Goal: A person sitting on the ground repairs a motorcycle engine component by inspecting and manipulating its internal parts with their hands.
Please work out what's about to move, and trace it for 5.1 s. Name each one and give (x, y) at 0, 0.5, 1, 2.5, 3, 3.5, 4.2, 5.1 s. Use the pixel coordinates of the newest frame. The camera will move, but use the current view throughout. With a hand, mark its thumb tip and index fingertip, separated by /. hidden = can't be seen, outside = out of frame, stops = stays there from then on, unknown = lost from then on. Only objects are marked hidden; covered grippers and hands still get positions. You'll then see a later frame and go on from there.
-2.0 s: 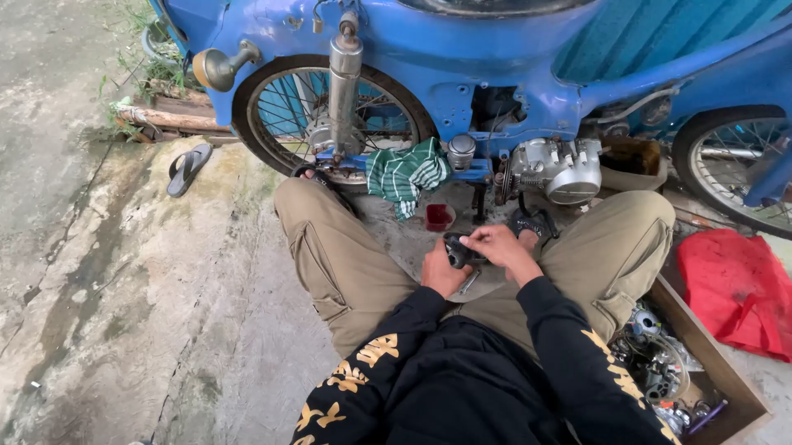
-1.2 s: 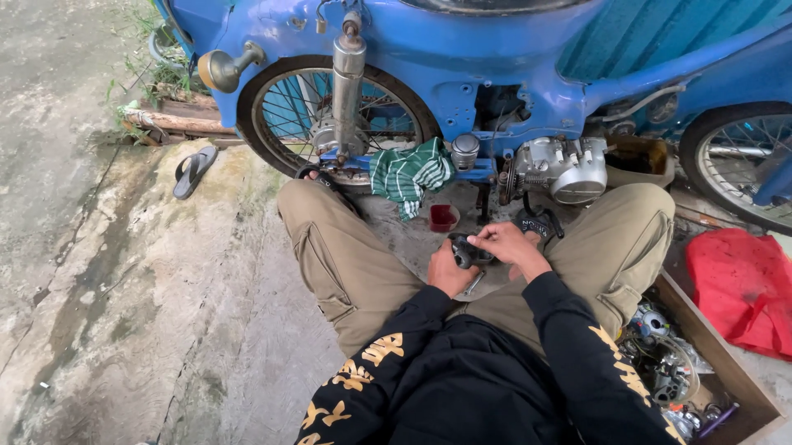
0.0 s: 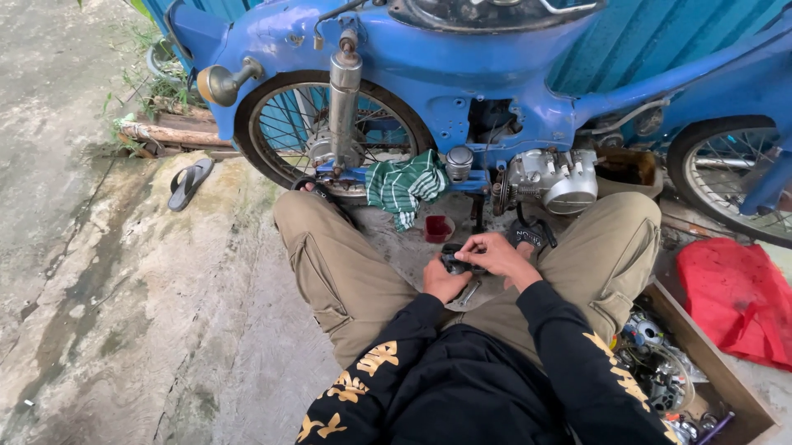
left hand: (471, 270)/(451, 263) (470, 271)/(453, 264) (467, 268)/(451, 263) (470, 270)/(451, 264) (472, 271)/(451, 262) (476, 274)/(457, 260) (445, 242)/(449, 247) (438, 238)/(440, 248)

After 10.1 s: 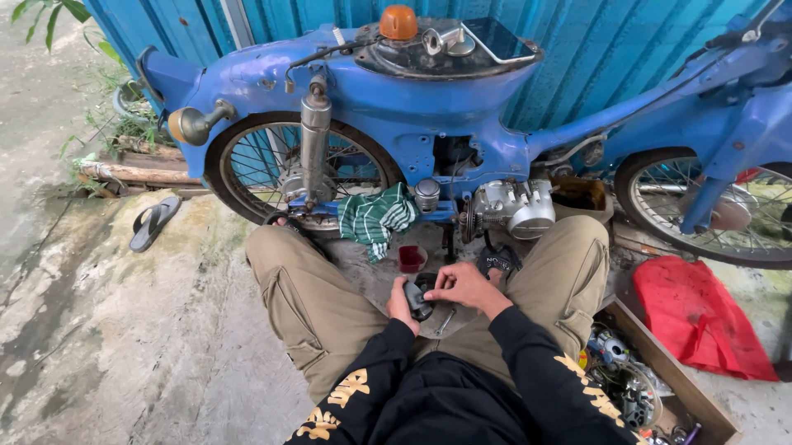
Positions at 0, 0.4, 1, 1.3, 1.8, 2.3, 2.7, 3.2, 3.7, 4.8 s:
right hand: (430, 298)/(437, 292) (433, 291)/(442, 286) (432, 302)/(443, 294) (430, 308)/(439, 298) (431, 307)/(441, 297) (423, 313)/(431, 304) (429, 292)/(441, 287) (430, 296)/(440, 292) (427, 297)/(434, 295) (428, 277)/(433, 286)

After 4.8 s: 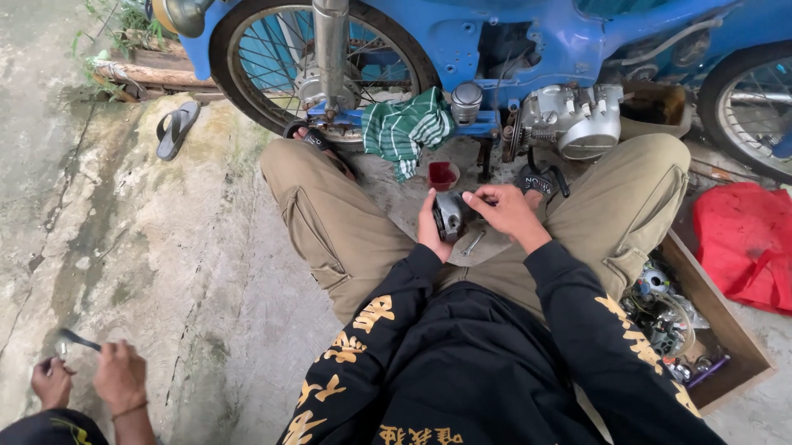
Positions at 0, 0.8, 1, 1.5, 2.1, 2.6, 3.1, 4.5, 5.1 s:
small blue-handled brush: (489, 201) (497, 199) (495, 202) (491, 210) (492, 202) (494, 203) (494, 205) (505, 196) (504, 197)
left hand: (434, 182)/(451, 194) (446, 184)/(449, 204) (444, 188)/(446, 208) (444, 184)/(446, 204) (446, 184)/(449, 204) (446, 185)/(448, 204) (446, 185)/(448, 206) (463, 187)/(452, 218) (459, 186)/(450, 209)
right hand: (467, 198)/(472, 208) (475, 202)/(487, 206) (474, 209)/(484, 213) (472, 217)/(479, 216) (471, 208)/(480, 208) (475, 209)/(485, 212) (474, 212)/(482, 211) (484, 199)/(495, 203) (483, 200)/(493, 204)

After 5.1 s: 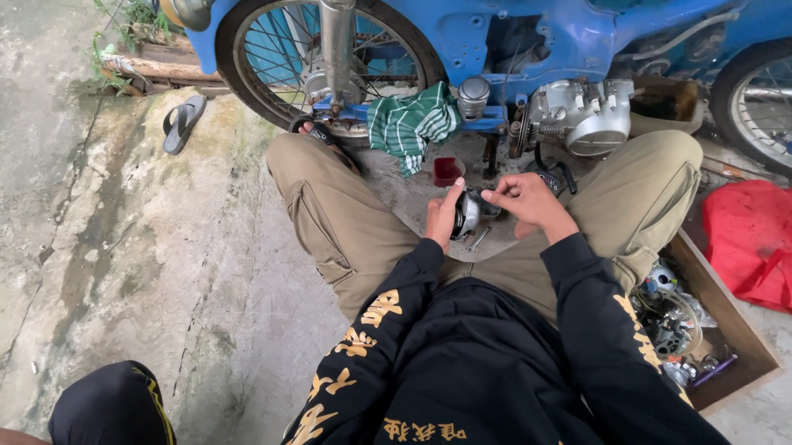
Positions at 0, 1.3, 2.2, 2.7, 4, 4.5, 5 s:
grey metal engine cover: (465, 215) (450, 211) (445, 215) stops
small blue-handled brush: (509, 194) (493, 209) (490, 206) (491, 207) (488, 215) stops
left hand: (463, 183)/(453, 205) (430, 177)/(440, 196) (423, 185)/(439, 202) stops
right hand: (487, 196)/(497, 201) (471, 221)/(480, 212) (467, 213)/(473, 207) (469, 213)/(477, 209) (467, 221)/(476, 218) stops

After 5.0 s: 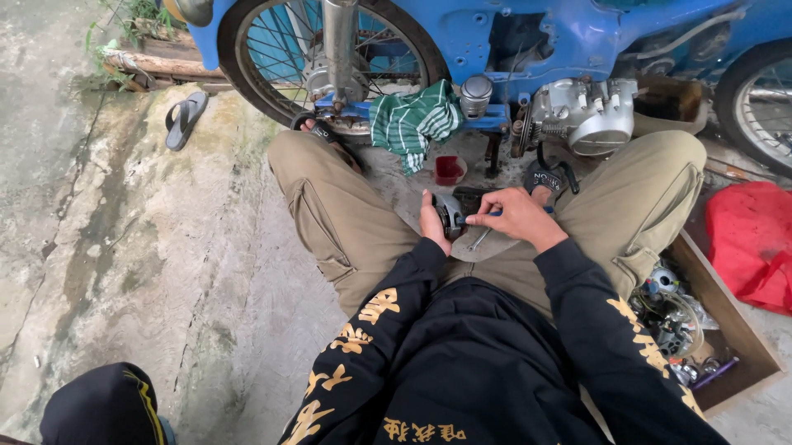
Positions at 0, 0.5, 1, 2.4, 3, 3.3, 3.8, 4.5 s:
small blue-handled brush: (494, 214) (497, 207) (499, 198) (491, 209) (493, 212) (490, 208) (501, 198) (504, 195)
left hand: (426, 184)/(439, 201) (432, 180)/(441, 198) (430, 182)/(445, 197) (423, 184)/(440, 199) (424, 181)/(447, 196) (428, 183)/(456, 196) (454, 181)/(460, 202) (449, 175)/(456, 194)
right hand: (473, 221)/(481, 219) (478, 213)/(485, 207) (476, 200)/(485, 197) (467, 217)/(476, 211) (470, 211)/(476, 208) (466, 218)/(469, 211) (478, 202)/(482, 203) (484, 200)/(491, 200)

